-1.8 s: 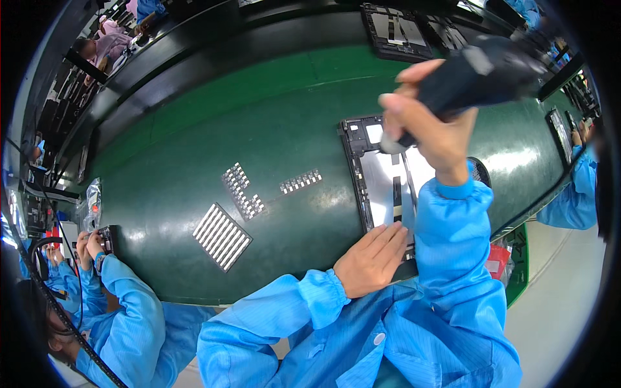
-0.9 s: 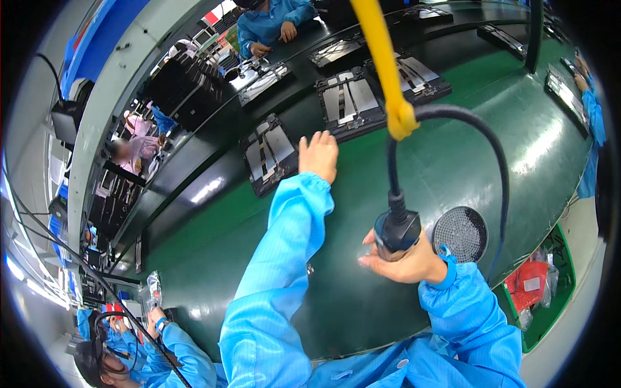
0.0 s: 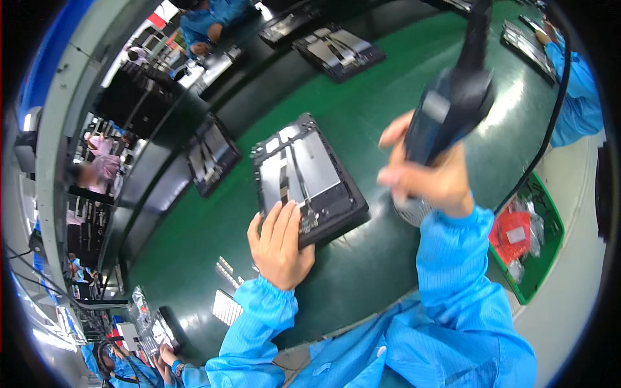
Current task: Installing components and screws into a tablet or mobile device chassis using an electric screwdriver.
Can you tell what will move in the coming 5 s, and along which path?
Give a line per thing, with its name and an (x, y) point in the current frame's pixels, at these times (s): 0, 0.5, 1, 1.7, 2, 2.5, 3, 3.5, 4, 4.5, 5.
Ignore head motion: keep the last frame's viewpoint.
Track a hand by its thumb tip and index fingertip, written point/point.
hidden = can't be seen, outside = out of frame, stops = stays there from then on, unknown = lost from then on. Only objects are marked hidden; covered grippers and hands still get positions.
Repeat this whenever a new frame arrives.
black electric screwdriver: (441, 121) (462, 113) (447, 109) (458, 126) (373, 156) (267, 169) (262, 173) (267, 183) (270, 181) (448, 121) (459, 110)
black tablet chassis with silver panels: (309, 179) (335, 226) (337, 221) (340, 227) stops
short strip of small metal clips: (263, 258) (263, 258) (263, 258) (263, 258) (263, 258) (263, 258) (263, 258) (266, 257) (269, 256) (276, 257) (285, 255)
left hand: (300, 237)/(297, 207) (357, 301)/(364, 285) (339, 260)/(348, 253) (292, 255)/(289, 250) (295, 237)/(296, 235) (300, 225)/(297, 224) (299, 225)/(298, 224) (284, 228)/(286, 225) (253, 269)/(247, 263) (269, 268)/(261, 265) (276, 267)/(267, 266)
right hand: (380, 177)/(387, 145) (415, 130)/(423, 116) (401, 133)/(411, 119) (409, 138)/(416, 113) (326, 192)/(329, 160) (242, 222)/(239, 200) (240, 218)/(242, 203) (246, 229)/(240, 215) (248, 228)/(242, 212) (396, 144)/(403, 115) (409, 131)/(419, 116)

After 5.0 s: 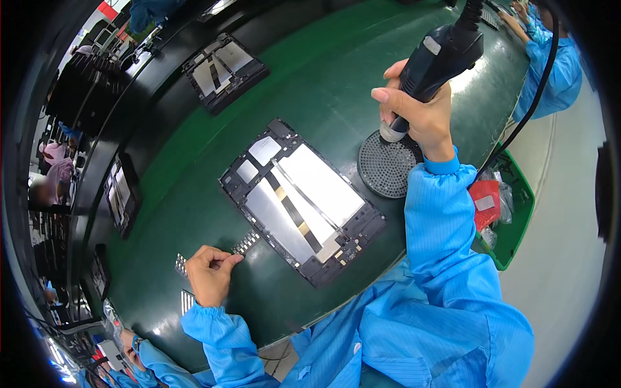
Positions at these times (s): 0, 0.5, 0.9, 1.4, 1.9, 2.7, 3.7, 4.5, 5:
black electric screwdriver: (433, 70) (422, 73) (420, 70) (420, 67) (273, 107) (214, 131) (204, 141) (330, 127) (297, 175)
black tablet chassis with silver panels: (301, 201) (301, 201) (301, 201) (301, 201) (301, 201) (301, 201) (301, 201) (306, 196) (232, 81)
short strip of small metal clips: (245, 243) (247, 240) (249, 239) (244, 238) (235, 241) (222, 238) (220, 244) (213, 245) (213, 245)
left hand: (238, 258)/(228, 259) (242, 252)/(236, 253) (259, 248)/(253, 243) (244, 246)/(240, 239) (265, 241)/(260, 228) (218, 240)/(214, 234) (213, 247)/(211, 238) (345, 275)/(340, 260) (252, 128)/(243, 113)
right hand: (376, 92)/(386, 77) (369, 95)/(380, 81) (369, 95)/(381, 80) (370, 93)/(380, 81) (224, 171)/(231, 144) (193, 182)/(194, 161) (194, 194)/(191, 175) (311, 190)/(303, 127) (289, 252)/(277, 219)

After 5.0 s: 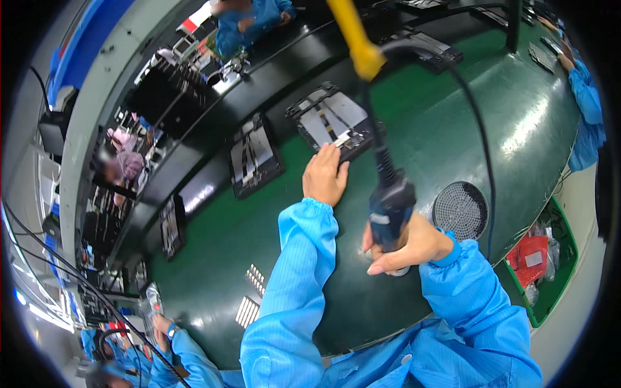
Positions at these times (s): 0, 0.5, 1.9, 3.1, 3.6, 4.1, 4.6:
black electric screwdriver: (390, 215) (372, 211) (502, 141) (489, 144) (431, 188) (349, 190) (344, 192)
black tablet chassis with silver panels: (333, 121) (275, 144) stops
black tablet chassis with silver panels: (255, 155) (250, 152) (390, 244) stops
left hand: (345, 166)/(339, 151) (245, 195)/(246, 172) (391, 297)/(367, 261) (333, 273)/(331, 269) (349, 245)/(346, 242) stops
right hand: (373, 274)/(367, 247) (364, 258)/(351, 228) (460, 160)/(469, 147) (450, 161)/(459, 146) (377, 219)/(386, 186) (307, 233)/(311, 211) (304, 238)/(309, 222)

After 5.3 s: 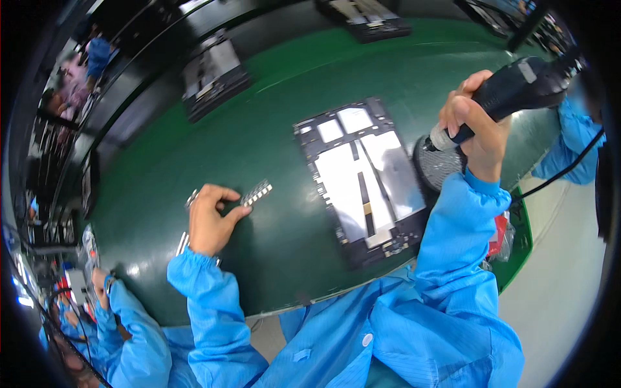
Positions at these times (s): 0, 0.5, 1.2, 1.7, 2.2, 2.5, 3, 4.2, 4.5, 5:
black electric screwdriver: (500, 97) (500, 94) (474, 85) (456, 82) (323, 74) (324, 74) (324, 79) (405, 139) (397, 151) (433, 120)
black tablet chassis with silver panels: (361, 181) (361, 181) (361, 181) (361, 181) (361, 181) (361, 181) (361, 181) (215, 54) (223, 54) (223, 54)
black tablet chassis with silver panels: (367, 17) (367, 17) (367, 17) (367, 17) (367, 17) (367, 17) (367, 17) (367, 17) (304, 15) (340, 16)
left hand: (243, 212)/(232, 197) (253, 210)/(245, 198) (250, 215)/(244, 210) (261, 211)/(253, 206) (255, 193)/(251, 191) (257, 194)/(253, 191) (332, 261)/(347, 243) (242, 98)/(240, 82) (277, 73)/(279, 46) (290, 76)/(296, 50)
right hand: (455, 102)/(463, 81) (450, 95)/(460, 88) (429, 93)/(439, 85) (358, 113)/(373, 73) (261, 128)/(274, 110) (261, 132)/(276, 115) (265, 142)/(271, 117) (346, 168)/(356, 144) (352, 174)/(368, 159) (385, 136)/(399, 118)

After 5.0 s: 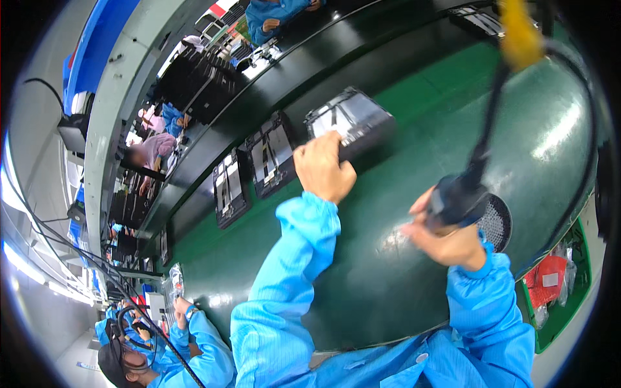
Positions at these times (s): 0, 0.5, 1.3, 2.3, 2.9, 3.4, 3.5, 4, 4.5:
black electric screwdriver: (454, 204) (540, 157) (523, 141) (452, 210) (361, 182) (361, 183) (362, 183) (361, 194) (402, 201)
black tablet chassis with silver panels: (349, 124) (390, 245) (407, 233) (402, 244) stops
left hand: (339, 161)/(339, 137) (382, 316)/(388, 299) (399, 315)/(408, 313) (362, 236)/(360, 233) (364, 232)/(362, 232) unknown
right hand: (406, 227)/(421, 207) (486, 168)/(498, 151) (477, 156)/(489, 143) (396, 223)/(413, 191) (321, 220)/(324, 200) (322, 219)/(325, 199) (322, 219)/(326, 199) (320, 229)/(322, 214) (353, 223)/(361, 186)

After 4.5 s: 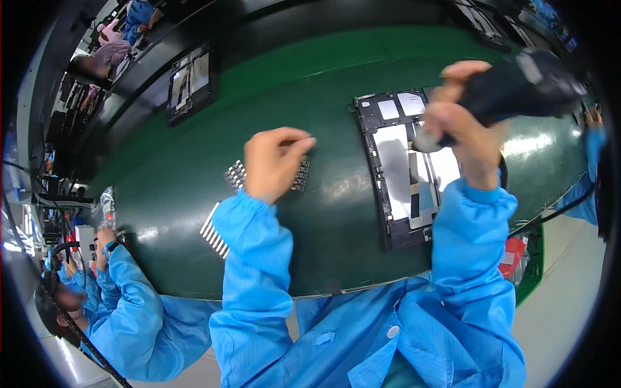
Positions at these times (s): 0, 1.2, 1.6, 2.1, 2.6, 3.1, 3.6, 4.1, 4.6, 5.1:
black electric screwdriver: (500, 95) (541, 116) (540, 118) (549, 134) (445, 57) (417, 53) (416, 59) (405, 57) (462, 51) (476, 124)
black tablet chassis with silver panels: (409, 169) (409, 169) (409, 169) (409, 169) (409, 169) (409, 169) (409, 169) (409, 169) (405, 169) (320, 43)
short strip of small metal clips: (300, 175) (318, 184) (318, 186) (322, 182) (329, 188) (324, 178) (326, 174) (322, 178) stops
left hand: (314, 146)/(311, 144) (316, 191)/(304, 177) (314, 196)/(306, 181) (315, 197)/(308, 167) (318, 198)/(310, 189) (316, 189)/(308, 187) (323, 177)/(322, 175) (342, 210)/(356, 206) (412, 255)/(420, 228) (330, 83)/(324, 65)
right hand: (429, 105)/(444, 71) (504, 107)/(515, 101) (505, 108)/(513, 106) (527, 119)/(534, 107) (367, 87)/(382, 67) (350, 85)/(362, 67) (343, 97)/(357, 78) (337, 94)/(350, 80) (390, 63)/(400, 47) (509, 134)/(433, 115)

